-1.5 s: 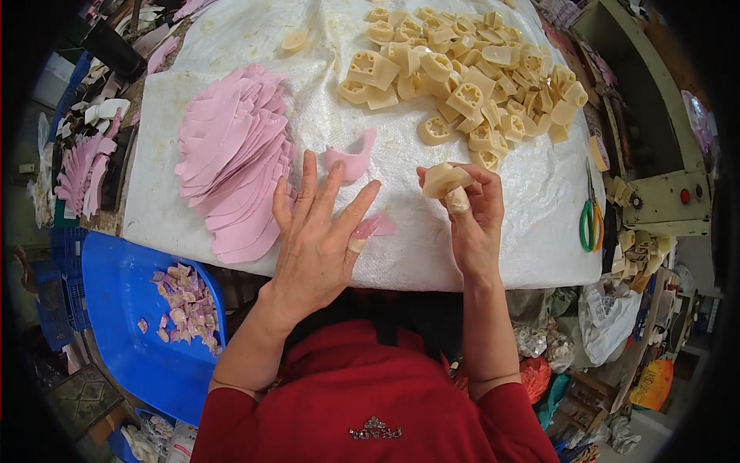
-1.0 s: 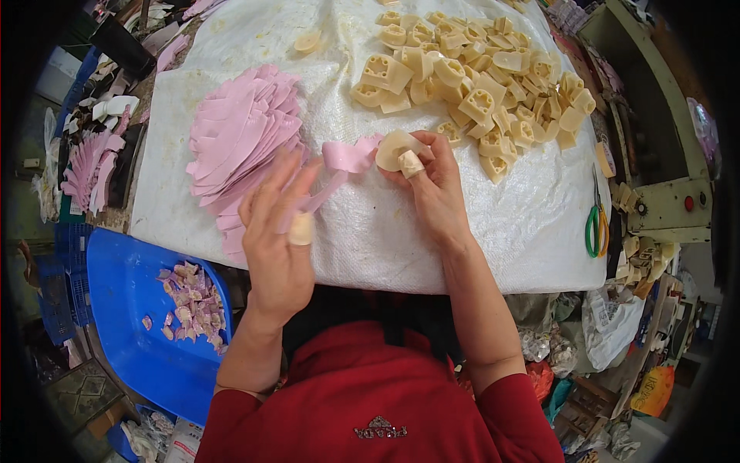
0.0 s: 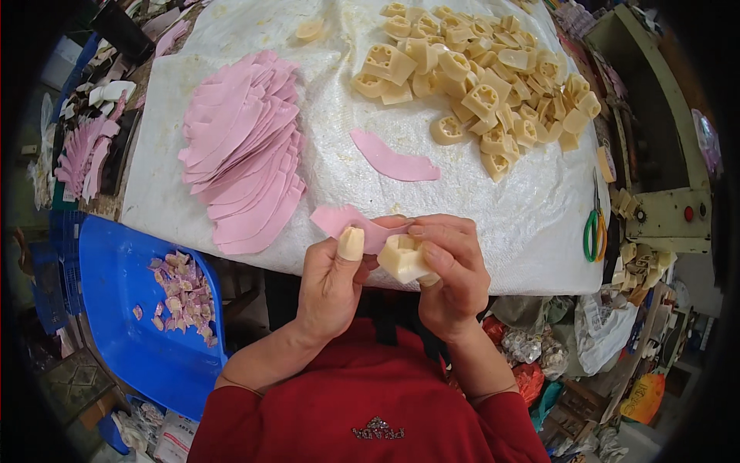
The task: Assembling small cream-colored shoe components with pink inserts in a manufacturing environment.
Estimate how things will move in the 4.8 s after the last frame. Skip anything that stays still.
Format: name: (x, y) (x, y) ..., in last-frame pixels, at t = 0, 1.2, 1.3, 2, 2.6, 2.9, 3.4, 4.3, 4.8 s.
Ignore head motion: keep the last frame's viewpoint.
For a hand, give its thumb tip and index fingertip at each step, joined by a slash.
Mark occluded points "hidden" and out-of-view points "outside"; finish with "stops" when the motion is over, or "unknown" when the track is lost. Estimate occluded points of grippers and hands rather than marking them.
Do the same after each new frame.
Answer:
cream plastic shoe heel: (404, 258) (395, 244) (395, 245) (406, 281) (389, 252) (406, 267) (406, 256) (412, 255) (426, 268)
curved pink glitter strip: (368, 231) (392, 255) (391, 255) (404, 245) (415, 236) (423, 254) (419, 263) (409, 251) (416, 266)
left hand: (351, 230)/(398, 218) (378, 251)/(387, 233) (381, 251)/(390, 233) (402, 269)/(390, 266) (378, 262)/(378, 263) (393, 282)/(394, 276) (392, 269)/(391, 267) (410, 263)/(402, 252) (423, 273)/(416, 262)
right hand: (409, 258)/(420, 248) (414, 268)/(407, 253) (413, 268)/(407, 253) (408, 285)/(396, 274) (423, 269)/(420, 247) (449, 263)/(421, 249) (441, 269)/(415, 238) (425, 259)/(421, 245) (421, 270)/(432, 261)

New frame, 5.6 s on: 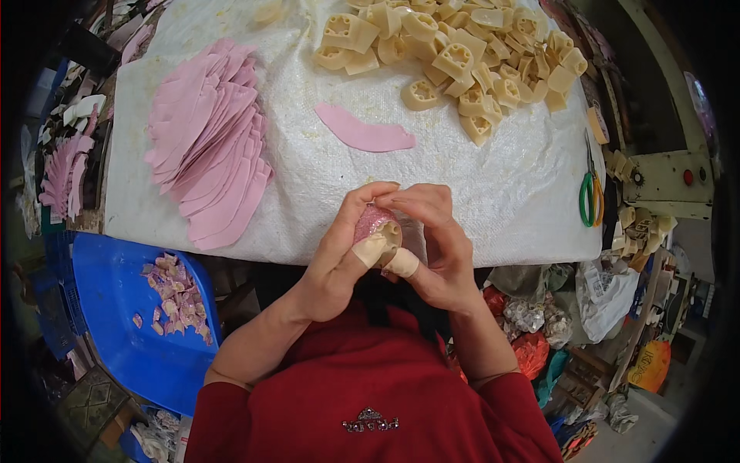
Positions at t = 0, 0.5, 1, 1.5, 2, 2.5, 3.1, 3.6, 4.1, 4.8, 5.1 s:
cream plastic shoe heel: (385, 233) (385, 258) (375, 236) (367, 220) (385, 225) (369, 236) (374, 234) (175, 276) hidden hidden hidden
curved pink glitter strip: (370, 220) (371, 243) (361, 222) (350, 222) (395, 230) (364, 255) (382, 252) (174, 261) hidden hidden hidden
curved pink glitter strip: (363, 134) (363, 134) (363, 134) (363, 134) (363, 134) (363, 134) (363, 134) (349, 131) (344, 135) (333, 184) (334, 190)
cream plastic shoe heel: (420, 94) (420, 94) (420, 94) (420, 94) (420, 94) (420, 94) (420, 94) (420, 94) (420, 94) (439, 118) (447, 128)
left hand: (377, 244)/(389, 186) (377, 260)/(387, 190) (360, 229)/(367, 181) (301, 197)/(359, 163) (403, 266)/(379, 194) (357, 250)/(375, 210) (382, 234)/(360, 213) (193, 273)/(161, 263) (260, 261)/(270, 226) (317, 191)/(354, 171) (317, 200)/(353, 179)
right hand: (382, 261)/(390, 207) (382, 234)/(365, 229) (388, 248)/(362, 203) (376, 241)/(378, 182) (398, 234)/(392, 205) (380, 222)/(380, 217) (392, 206)/(368, 198) (386, 155)/(379, 129) (389, 165)/(368, 145) (425, 134)/(421, 107) (460, 147)/(461, 115)

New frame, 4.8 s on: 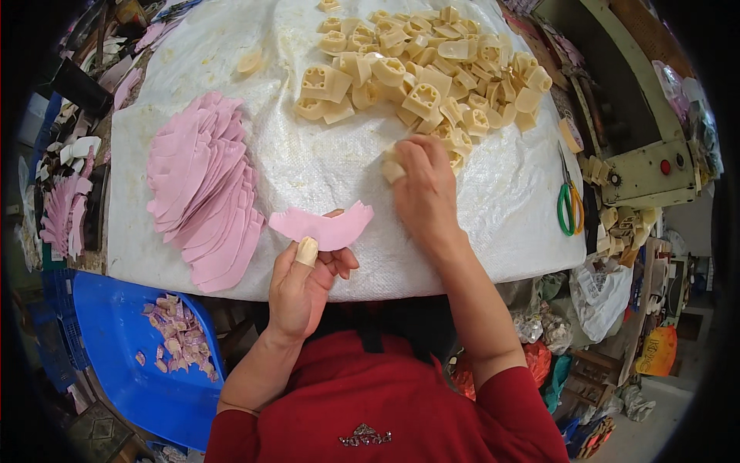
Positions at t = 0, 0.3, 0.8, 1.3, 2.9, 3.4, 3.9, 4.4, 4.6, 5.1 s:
curved pink glitter strip: (321, 229) (322, 234) (322, 248) (324, 254) (357, 281) (371, 257) (380, 264) (379, 286) (371, 274) (363, 262)
cream plastic shoe heel: (414, 156) (422, 166) (359, 270) (359, 272) (382, 284) (352, 280) (373, 268) (372, 289) (364, 280) (371, 261)
left hand: (307, 237)/(339, 215) (308, 244)/(339, 223) (319, 264)/(349, 237) (325, 278)/(352, 246) (366, 274)/(358, 273) (349, 290)/(338, 289) (363, 283)/(367, 280) (360, 290)/(356, 297) (357, 283)/(354, 290) (370, 270)/(362, 261)
right hand: (403, 172)/(397, 147) (437, 181)/(435, 152) (371, 277)/(380, 258) (370, 269)/(375, 259) (376, 288)/(366, 276) (404, 265)/(389, 254) (395, 274)/(374, 254) (382, 295)/(370, 255) (371, 279)/(364, 239) (374, 262)/(374, 250)

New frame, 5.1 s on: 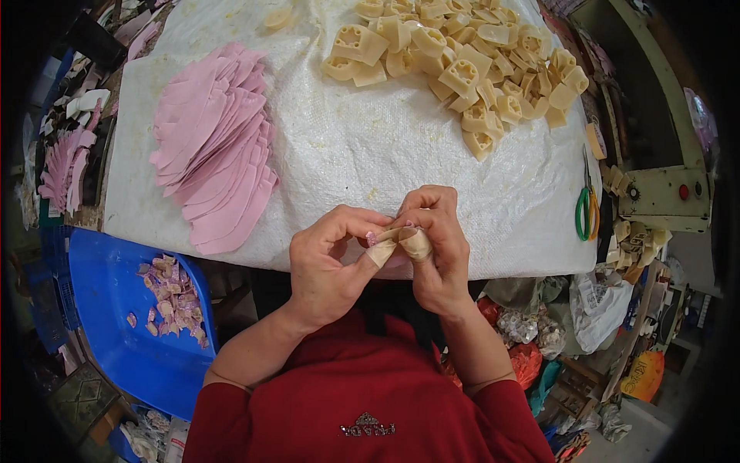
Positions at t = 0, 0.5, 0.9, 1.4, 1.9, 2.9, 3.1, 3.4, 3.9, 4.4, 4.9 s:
curved pink glitter strip: (382, 235) (393, 254) (385, 233) (364, 251) (357, 265) (378, 287) (363, 311) (371, 322) (390, 328) (389, 323) (173, 246)
cream plastic shoe heel: (390, 235) (401, 249) (405, 234) (374, 272) (367, 288) (366, 291) (370, 294) (377, 304) (385, 312) (383, 305) (176, 260)
left hand: (387, 245)/(380, 235) (392, 252)/(385, 245) (383, 278)/(390, 256) (357, 268)/(371, 214) (343, 282)/(364, 229) (388, 327)/(351, 242) (364, 310)/(369, 273) (370, 312)/(389, 287) (400, 311)/(379, 301) (396, 303)/(376, 295) (190, 257)/(165, 247)
right hand: (393, 237)/(393, 224) (424, 251)/(408, 244) (403, 255)/(411, 211) (371, 280)/(375, 237) (396, 290)/(349, 250) (382, 298)/(373, 271) (398, 265)/(374, 258) (383, 288)/(385, 287) (403, 286)/(385, 274) (399, 290)/(380, 265) (333, 237)/(312, 218)

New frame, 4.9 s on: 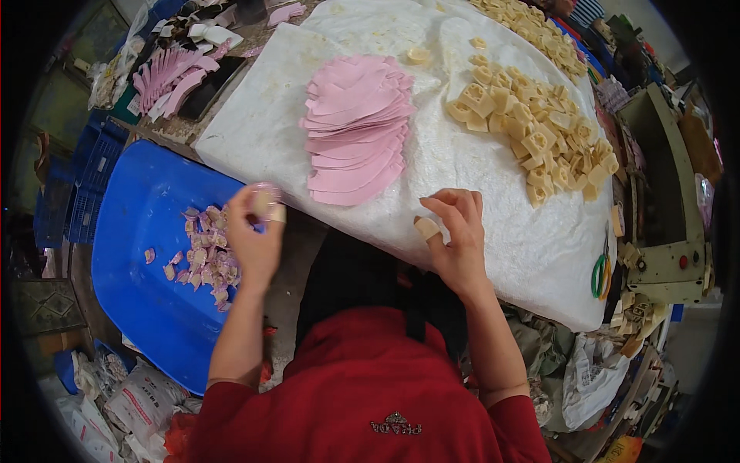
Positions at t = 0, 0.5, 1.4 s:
curved pink glitter strip: hidden (355, 191) (425, 228)
left hand: (277, 207)/(256, 188) (268, 198)/(267, 171) (421, 220)/(445, 219)
right hand: (427, 226)/(422, 203) (396, 202)/(384, 189) (459, 262)/(462, 248)

